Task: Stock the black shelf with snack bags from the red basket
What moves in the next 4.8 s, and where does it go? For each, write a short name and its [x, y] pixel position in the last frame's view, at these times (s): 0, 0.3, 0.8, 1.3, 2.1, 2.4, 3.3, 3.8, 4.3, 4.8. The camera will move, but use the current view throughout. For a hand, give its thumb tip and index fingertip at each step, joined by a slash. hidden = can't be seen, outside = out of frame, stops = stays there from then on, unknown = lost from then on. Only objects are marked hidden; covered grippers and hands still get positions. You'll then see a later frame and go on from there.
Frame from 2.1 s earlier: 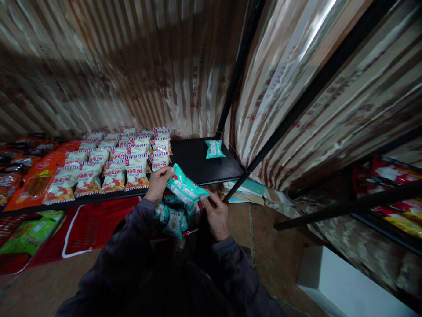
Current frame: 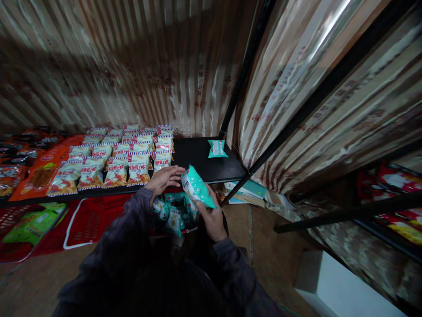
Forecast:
teal snack bag: [197, 188] [195, 189] [192, 190] [194, 187] [191, 186] [191, 189] [196, 182] [192, 173] [195, 158] [190, 142]
left hand: [182, 168]/[185, 171] [187, 175]/[186, 174] [187, 172]/[185, 172] [189, 178]/[190, 181] [189, 177]/[188, 177] [190, 179]/[189, 175] [192, 190]/[191, 185] [190, 179]/[190, 179] [191, 167]/[187, 163] unknown
right hand: [196, 203]/[201, 187] [202, 195]/[197, 192] [203, 196]/[197, 193] [204, 192]/[198, 191] [201, 194]/[198, 190] [202, 187]/[200, 182] [205, 170]/[204, 174] [198, 178]/[200, 172] [199, 163]/[202, 157] [195, 147]/[198, 145]

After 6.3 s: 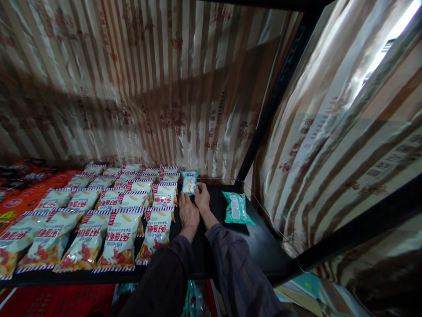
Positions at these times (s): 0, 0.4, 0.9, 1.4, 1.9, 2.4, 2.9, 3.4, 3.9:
left hand: [188, 204]/[186, 195] [188, 203]/[187, 193] [188, 204]/[186, 194] [188, 204]/[187, 193] [189, 204]/[188, 193] [189, 205]/[188, 194] [188, 205]/[188, 193] [188, 204]/[188, 193] [190, 219]/[193, 210]
right hand: [196, 188]/[196, 186] [195, 187]/[194, 184] [193, 186]/[193, 184] [191, 186]/[192, 184] [190, 186]/[192, 184] [190, 186]/[192, 184] [189, 186]/[192, 184] [198, 191]/[196, 190] [196, 212]/[192, 210]

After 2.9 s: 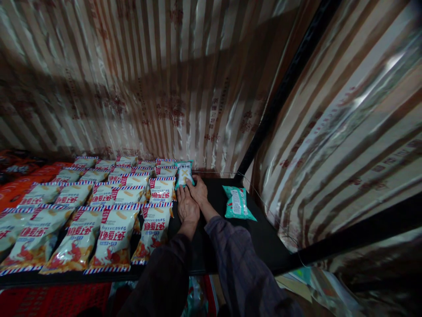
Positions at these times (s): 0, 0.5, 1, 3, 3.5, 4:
left hand: [188, 199]/[187, 187] [187, 198]/[187, 187] [190, 214]/[193, 205] outside outside/[144, 310] outside/[152, 306]
right hand: [188, 180]/[191, 177] [197, 185]/[196, 183] [196, 207]/[191, 205] outside outside outside

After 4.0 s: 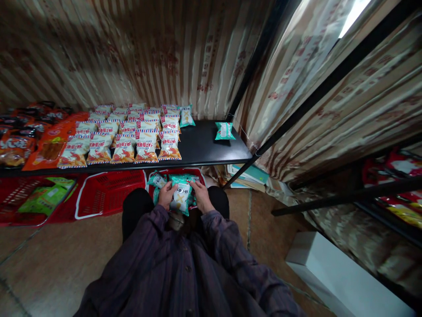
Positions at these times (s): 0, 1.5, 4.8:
left hand: [179, 185]/[175, 182] [178, 196]/[176, 200] unknown
right hand: [191, 182]/[191, 184] [198, 182]/[199, 184] [190, 189]/[190, 188]

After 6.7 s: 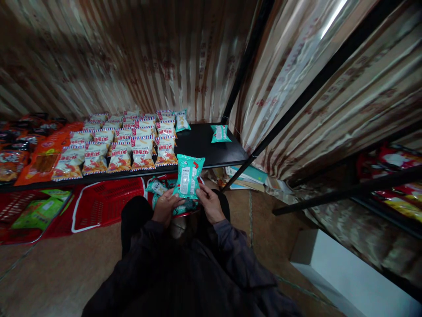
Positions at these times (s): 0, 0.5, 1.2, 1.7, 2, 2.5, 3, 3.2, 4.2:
teal snack bag: [188, 177] [187, 175] [181, 179] [186, 180] [189, 186] [191, 181] [186, 177] [186, 177] [199, 171]
left hand: [180, 194]/[179, 190] [179, 176]/[177, 167] [176, 163]/[174, 164] [182, 162]/[178, 164] [189, 167]/[184, 167] [194, 182]/[191, 175] [191, 179]/[186, 173] [191, 179]/[186, 172] [191, 182]/[187, 178]
right hand: [197, 192]/[196, 186] [197, 189]/[195, 182] [195, 192]/[196, 187] [202, 187]/[201, 181] [199, 178]/[197, 173] [201, 172]/[201, 172] [198, 181]/[195, 176] [198, 181]/[195, 175] [203, 177]/[203, 170]

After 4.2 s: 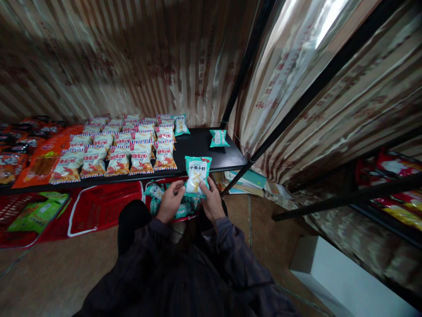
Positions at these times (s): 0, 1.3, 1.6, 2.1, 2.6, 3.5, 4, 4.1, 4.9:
teal snack bag: [196, 176] [196, 172] [198, 171] [199, 169] [197, 162] [191, 145] [189, 137] [188, 135] [185, 131]
left hand: [188, 187]/[185, 182] [195, 174]/[190, 173] [196, 174]/[190, 170] [195, 172]/[192, 169] [192, 164]/[190, 164] [186, 148]/[185, 147] unknown
right hand: [201, 182]/[201, 175] [204, 178]/[200, 173] [206, 175]/[202, 172] [206, 172]/[202, 171] [204, 165]/[201, 165] [197, 148]/[197, 147] [194, 139]/[194, 139] [193, 138]/[193, 138] [190, 133]/[190, 132]

